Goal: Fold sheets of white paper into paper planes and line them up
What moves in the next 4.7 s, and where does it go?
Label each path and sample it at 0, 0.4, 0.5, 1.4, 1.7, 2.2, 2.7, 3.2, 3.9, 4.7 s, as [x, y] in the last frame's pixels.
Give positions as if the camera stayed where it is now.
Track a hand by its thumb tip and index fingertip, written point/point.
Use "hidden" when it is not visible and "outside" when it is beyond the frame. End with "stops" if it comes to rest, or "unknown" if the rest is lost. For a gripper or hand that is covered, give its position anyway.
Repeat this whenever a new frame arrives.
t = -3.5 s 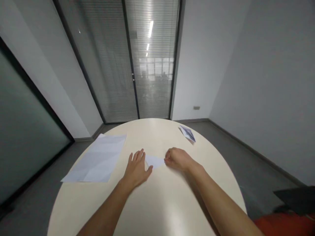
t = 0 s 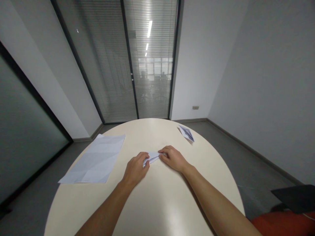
left hand: [147, 161]/[150, 158] [144, 157]/[148, 152] [144, 157]/[147, 151] [142, 156]/[145, 150] [144, 158]/[145, 152] [146, 160]/[149, 159] stops
right hand: [160, 155]/[158, 153] [160, 150]/[158, 149] [160, 150]/[157, 148] [156, 159]/[154, 158] [154, 166]/[154, 165] [155, 165]/[151, 165] [155, 167]/[151, 160] [155, 167]/[150, 156] [155, 168]/[150, 154] [154, 168]/[153, 164]

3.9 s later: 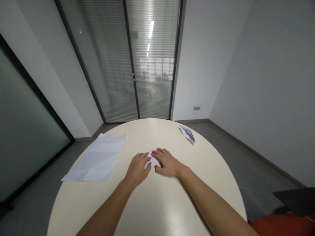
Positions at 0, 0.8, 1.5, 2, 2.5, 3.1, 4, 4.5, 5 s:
left hand: [149, 162]/[152, 160] [151, 163]/[151, 159] [150, 163]/[152, 159] [148, 162]/[152, 157] [149, 162]/[152, 157] [152, 163]/[152, 154] [150, 164]/[152, 152] [151, 165]/[150, 161] [151, 164]/[151, 157]
right hand: [156, 168]/[150, 154] [155, 168]/[154, 164] [155, 168]/[151, 155] [156, 168]/[153, 157] [156, 168]/[152, 156] [156, 168]/[152, 153] [156, 169]/[151, 153] [157, 166]/[155, 161] [157, 165]/[155, 156]

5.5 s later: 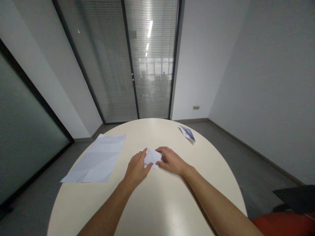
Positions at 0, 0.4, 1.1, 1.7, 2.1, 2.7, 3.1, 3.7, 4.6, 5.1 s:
folded white paper boat: [153, 158] [153, 156] [154, 157] [153, 154] [152, 152] [152, 152] [153, 152] [154, 155] stops
left hand: [150, 162]/[148, 150] [148, 155]/[149, 149] [147, 156]/[149, 156] [142, 151]/[142, 151] [139, 151]/[138, 146] [139, 154]/[138, 152] [143, 157]/[148, 151] [143, 160]/[149, 159] [151, 162]/[155, 158] [151, 162]/[154, 158]
right hand: [158, 163]/[155, 152] [159, 153]/[156, 150] [159, 152]/[157, 152] [165, 148]/[163, 143] [166, 148]/[164, 146] [167, 150]/[164, 148] [167, 151]/[164, 150] [162, 158]/[154, 151] [160, 160]/[155, 158] [160, 158]/[157, 158]

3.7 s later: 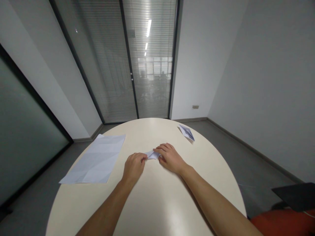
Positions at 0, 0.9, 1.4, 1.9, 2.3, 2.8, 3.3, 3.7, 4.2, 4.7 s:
left hand: [142, 160]/[148, 159] [150, 162]/[154, 157] [150, 162]/[153, 158] [149, 163]/[153, 157] [150, 163]/[153, 158] [149, 162]/[152, 159] [149, 160]/[151, 158] [148, 159]/[150, 158] [147, 158]/[149, 158] [145, 158]/[148, 157]
right hand: [161, 158]/[153, 151] [158, 160]/[154, 158] [159, 158]/[156, 158] [160, 158]/[155, 156] [160, 158]/[156, 158] [160, 159]/[157, 158] [159, 158]/[155, 157] [158, 158]/[155, 157] [157, 156]/[155, 157] [162, 154]/[158, 154]

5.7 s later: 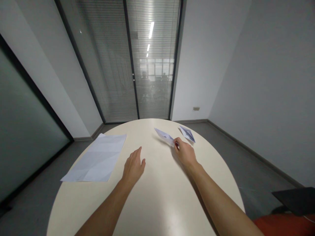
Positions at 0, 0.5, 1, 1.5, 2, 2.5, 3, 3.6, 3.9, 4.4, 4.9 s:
folded white paper boat: [165, 137] [172, 135] [176, 134] [179, 133] stops
creased white paper sheet: [97, 158] [97, 158] [97, 158] [97, 158] [97, 158] [99, 159] [99, 159] [100, 158] [101, 157] [128, 154] [143, 156]
left hand: [142, 159]/[141, 147] [143, 159]/[143, 150] [142, 159]/[143, 151] [142, 159]/[143, 152] [135, 157]/[134, 151] [120, 155]/[117, 150] [121, 153]/[115, 149] [118, 152]/[118, 151] [118, 145]/[118, 143] [144, 153]/[146, 151] [148, 158]/[149, 148]
right hand: [177, 146]/[174, 143] [182, 146]/[177, 142] [181, 147]/[180, 142] [180, 146]/[182, 140] [176, 145]/[175, 142] [173, 150]/[169, 148] [171, 152]/[168, 149] [172, 152]/[168, 150] [171, 152]/[168, 150] [160, 154]/[156, 143] [161, 150]/[158, 150]

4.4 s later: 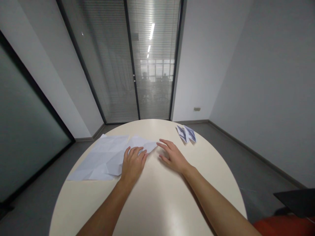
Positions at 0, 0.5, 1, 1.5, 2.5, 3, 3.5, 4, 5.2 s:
creased white paper sheet: [131, 155] [146, 157] [149, 154] [151, 146] [151, 159] [150, 161] [149, 163] [151, 170] [156, 185]
left hand: [146, 154]/[147, 152] [150, 159]/[151, 149] [150, 168]/[149, 150] [130, 149]/[132, 146] [129, 150]/[125, 142] [141, 161]/[141, 153] [143, 163]/[141, 156] [151, 166]/[150, 155] [155, 183]/[162, 166]
right hand: [161, 155]/[157, 144] [162, 151]/[159, 151] [169, 144]/[166, 145] [168, 145]/[168, 140] [171, 145]/[172, 140] [172, 147]/[173, 141] [171, 149]/[169, 146] [158, 163]/[161, 150] [161, 157]/[159, 150]

